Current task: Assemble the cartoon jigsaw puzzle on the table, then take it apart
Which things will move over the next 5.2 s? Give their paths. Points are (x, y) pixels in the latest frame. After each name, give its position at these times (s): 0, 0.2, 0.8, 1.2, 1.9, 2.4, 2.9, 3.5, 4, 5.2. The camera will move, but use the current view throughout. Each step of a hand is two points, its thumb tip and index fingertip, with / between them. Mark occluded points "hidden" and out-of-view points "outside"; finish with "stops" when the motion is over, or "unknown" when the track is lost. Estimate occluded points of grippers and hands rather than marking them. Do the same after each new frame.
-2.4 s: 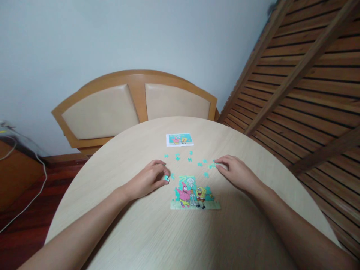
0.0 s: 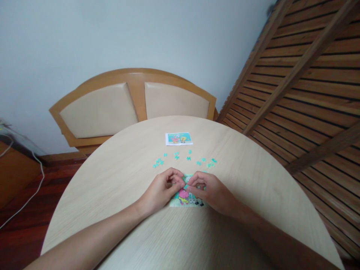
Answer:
small teal jigsaw piece: (186, 187) (199, 180) (211, 193) stops
small teal jigsaw piece: (214, 160) (214, 160) (214, 160) (214, 160) (214, 160) (214, 160) (215, 161) (215, 163) (216, 165) (215, 175)
left hand: (185, 183)/(184, 179) (193, 203)/(198, 193) (193, 227)/(203, 202) (192, 227)/(204, 202) (192, 227)/(203, 201) (192, 227)/(203, 202) (192, 227)/(204, 202) (192, 226)/(204, 202) (192, 224)/(201, 203) (193, 221)/(200, 203)
right hand: (187, 189)/(187, 187) (198, 184)/(197, 179) (213, 196)/(211, 196) (214, 195)/(211, 196) (211, 196)/(210, 195) (212, 196)/(213, 196) (216, 163)/(212, 160) (217, 164)/(211, 162) (218, 167)/(211, 161) (215, 175)/(212, 174)

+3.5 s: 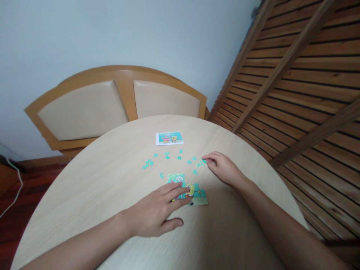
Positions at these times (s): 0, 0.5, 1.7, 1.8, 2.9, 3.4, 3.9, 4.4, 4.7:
small teal jigsaw piece: (204, 161) (205, 163) (205, 173) (204, 172) (181, 185) (168, 190) (164, 193) (159, 185) (164, 185)
left hand: (182, 226)/(193, 201) (181, 224)/(191, 202) (182, 221)/(190, 202) (180, 216)/(186, 204) (169, 185)/(172, 183) (168, 192)/(172, 192) (164, 190)/(162, 196) (155, 186)/(154, 189) (162, 183)/(160, 187)
right hand: (207, 162)/(201, 160) (208, 165)/(202, 160) (205, 173)/(202, 172) (205, 174)/(202, 172) (184, 186)/(182, 184) (169, 189)/(172, 182) (167, 186)/(169, 182) (197, 164)/(196, 164) (194, 171)/(192, 173)

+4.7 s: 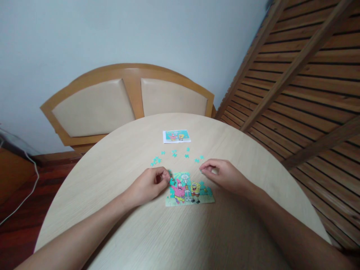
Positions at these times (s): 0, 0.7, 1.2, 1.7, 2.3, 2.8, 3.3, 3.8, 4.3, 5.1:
small teal jigsaw piece: (172, 182) (183, 182) (189, 181) (210, 185) (214, 185) (213, 186) (215, 187) (213, 183) (208, 186) (207, 187)
left hand: (170, 180)/(168, 185) (180, 182)/(177, 185) (183, 188)/(183, 192) (198, 233)/(207, 205) (203, 244)/(207, 206) (203, 249)/(207, 206) stops
right hand: (202, 170)/(200, 172) (182, 187)/(181, 182) (189, 179)/(186, 177) (210, 188)/(208, 187) (213, 190)/(208, 185) (215, 193)/(210, 188) (208, 179)/(207, 177) (216, 189)/(214, 183) (208, 190)/(207, 186) (207, 189)/(208, 188)

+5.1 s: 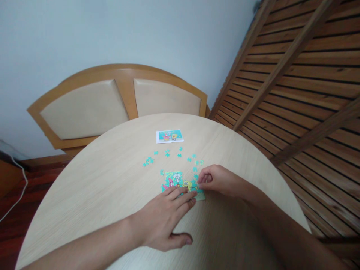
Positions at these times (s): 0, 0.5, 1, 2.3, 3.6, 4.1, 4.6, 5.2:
small teal jigsaw piece: (199, 185) (200, 188) hidden (197, 180) (206, 176) stops
left hand: (193, 245)/(198, 203) (194, 245)/(199, 203) (193, 245)/(200, 203) (161, 207)/(168, 187) (162, 207)/(173, 190) (157, 178)/(165, 172) (156, 175)/(161, 169) (146, 163)/(148, 160)
right hand: (199, 187)/(200, 186) (200, 184)/(204, 182) (196, 179)/(196, 176) (201, 181)/(200, 180) (207, 172)/(208, 175) (198, 165)/(194, 162) (196, 165)/(194, 162) (200, 163)/(195, 163)

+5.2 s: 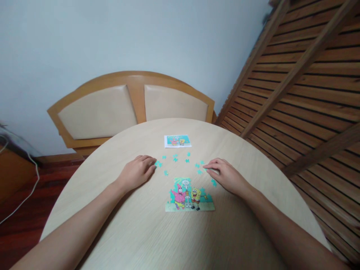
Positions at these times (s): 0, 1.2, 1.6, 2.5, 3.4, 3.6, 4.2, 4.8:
small teal jigsaw piece: (175, 160) (179, 160) (176, 175) (168, 199) stops
left hand: (155, 166)/(156, 164) (176, 162)/(176, 159) (175, 172)/(174, 177) (166, 197)/(165, 204) (160, 171)/(161, 165) (150, 170)/(153, 165) (152, 169)/(153, 168) (152, 170)/(155, 169)
right hand: (208, 170)/(203, 169) (208, 171)/(204, 168) (208, 172)/(203, 168) (180, 220)/(172, 210) (177, 220)/(167, 206) (177, 222)/(167, 206) (179, 225)/(167, 208) (198, 181)/(192, 172)

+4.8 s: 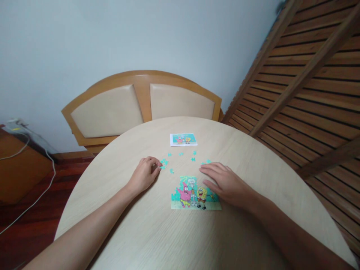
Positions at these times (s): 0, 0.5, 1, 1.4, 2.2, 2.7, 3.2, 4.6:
small teal jigsaw piece: (193, 160) (193, 160) (193, 160) (193, 160) (196, 166) (210, 177) (210, 177) (213, 188)
left hand: (158, 168)/(161, 167) (171, 175)/(173, 170) (185, 214)/(195, 194) (177, 203)/(183, 180) (175, 204)/(184, 179) (174, 205)/(186, 183) (173, 207)/(185, 182) (168, 207)/(184, 185)
right hand: (204, 180)/(198, 171) (213, 171)/(208, 169) (196, 160)/(196, 157) (195, 161)/(195, 159) (200, 170)/(195, 168) (209, 181)/(207, 176) (209, 181)/(209, 177) (217, 186)/(211, 189)

